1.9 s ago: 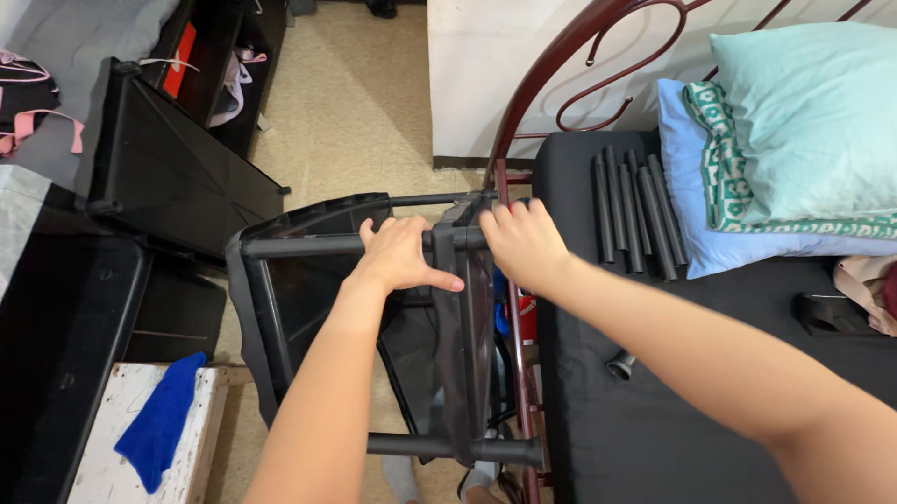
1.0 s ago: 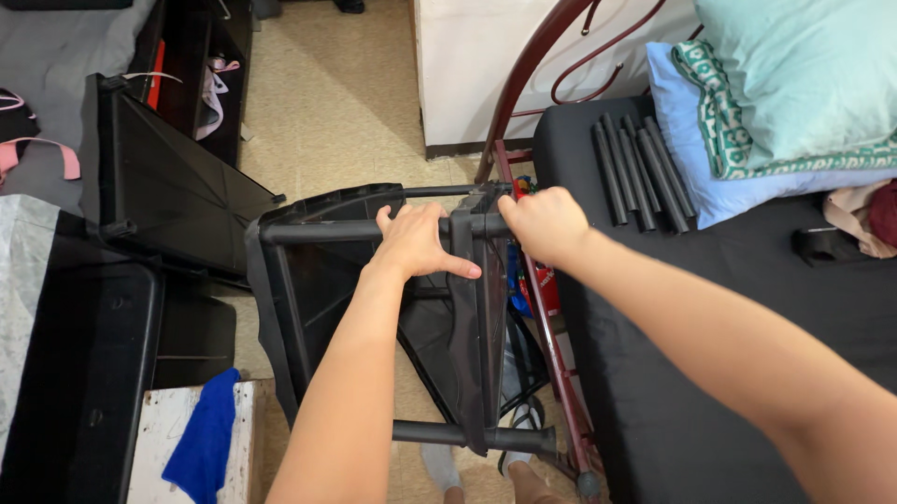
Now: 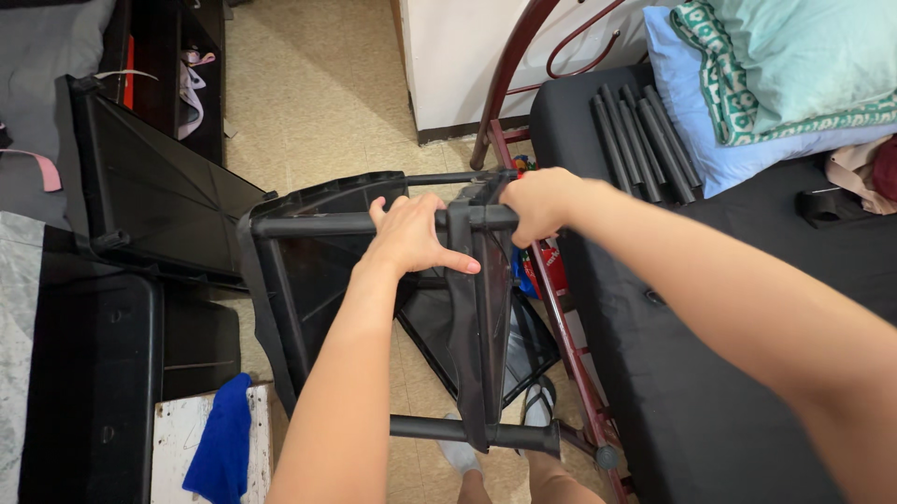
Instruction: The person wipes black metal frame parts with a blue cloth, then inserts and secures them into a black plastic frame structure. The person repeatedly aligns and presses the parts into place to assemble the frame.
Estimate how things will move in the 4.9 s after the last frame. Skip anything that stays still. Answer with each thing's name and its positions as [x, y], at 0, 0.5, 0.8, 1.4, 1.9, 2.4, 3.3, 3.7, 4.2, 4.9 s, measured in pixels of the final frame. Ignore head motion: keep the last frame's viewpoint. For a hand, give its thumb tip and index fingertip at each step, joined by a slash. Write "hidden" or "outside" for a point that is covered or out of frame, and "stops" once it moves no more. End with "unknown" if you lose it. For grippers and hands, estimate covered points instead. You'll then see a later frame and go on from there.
black plastic shelf frame: [376, 308] [385, 312] [398, 313] [415, 312] [412, 295] [406, 276] [420, 272] [420, 262] [424, 246] [423, 245]
short black flared foot cap: [521, 217] [535, 215] [529, 208] [540, 202] [551, 208] [548, 197] [573, 199] [574, 191] [572, 192] [583, 180]
short black flared foot cap: [533, 438] [553, 429] [574, 423] [584, 416] [565, 404] [540, 389] [552, 387] [558, 379] [542, 372] [547, 367]
left hand: [472, 277]/[439, 214] [488, 273]/[448, 213] [497, 269]/[454, 207] [509, 265]/[462, 204] [519, 266]/[480, 209] [512, 245]/[480, 187] [520, 245]/[480, 195] [534, 235]/[494, 183] [516, 236]/[483, 183] [532, 216]/[496, 155]
right hand: [532, 243]/[532, 232] [547, 238]/[541, 229] [534, 218]/[527, 198] [539, 207]/[529, 190] [552, 238]/[559, 227] [538, 214]/[539, 196] [560, 223]/[562, 213] [562, 224]/[568, 216] [548, 215]/[557, 195] [561, 195]/[563, 179]

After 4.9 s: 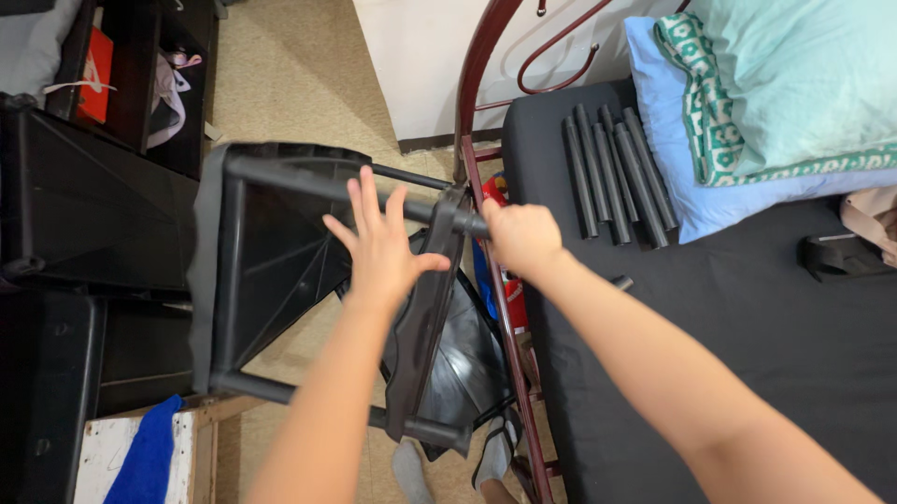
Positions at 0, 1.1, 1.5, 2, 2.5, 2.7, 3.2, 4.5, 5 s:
black plastic shelf frame: [325, 291] [343, 307] [336, 306] [333, 305] [327, 305] [311, 303] [331, 265] [265, 269] [262, 245]
short black flared foot cap: [498, 231] [529, 236] [527, 241] [519, 244] [544, 302] [576, 325] [646, 294] stops
short black flared foot cap: [447, 435] [457, 478] [452, 482] [435, 482] [424, 485] [426, 487] [446, 433] [416, 317] [421, 286]
left hand: [444, 267]/[402, 198] [468, 288]/[428, 241] [467, 288]/[439, 246] [459, 290]/[435, 247] [448, 285]/[421, 243] [441, 284]/[411, 242] [410, 336]/[387, 309] [359, 327]/[326, 309] [360, 310]/[325, 287]
right hand: [489, 239]/[491, 222] [515, 259]/[525, 253] [514, 260]/[523, 244] [507, 267]/[516, 238] [527, 288]/[522, 293] [564, 315]/[563, 316] [533, 336]/[553, 307] [426, 330]/[426, 313] [442, 309]/[442, 295]

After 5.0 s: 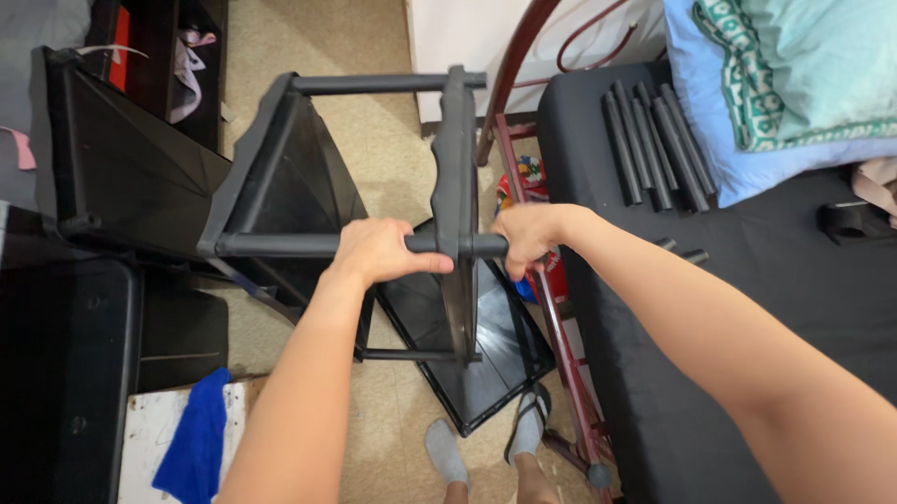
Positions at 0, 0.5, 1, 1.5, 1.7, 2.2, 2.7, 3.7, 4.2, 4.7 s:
black plastic shelf frame: [350, 210] [339, 205] [345, 195] [346, 191] [344, 190] [354, 194] [365, 203] [400, 201] [411, 215] [402, 224]
short black flared foot cap: [507, 246] [480, 212] [476, 185] [479, 184] [479, 179] [495, 187] [639, 263] [737, 271] stops
left hand: [450, 270]/[404, 254] [430, 248]/[382, 242] [431, 226]/[382, 225] [428, 222]/[381, 221] [432, 220]/[380, 223] [440, 236]/[390, 234] [435, 262]/[393, 257] [477, 297]/[458, 258] [365, 317]/[347, 280] [312, 359]/[290, 326]
right hand: [520, 271]/[519, 258] [493, 225]/[484, 212] [487, 211]/[474, 189] [486, 216]/[478, 196] [477, 202]/[470, 186] [493, 213]/[485, 197] [600, 267]/[596, 269] [628, 266]/[633, 260] [525, 263]/[525, 222] [416, 311]/[410, 269]

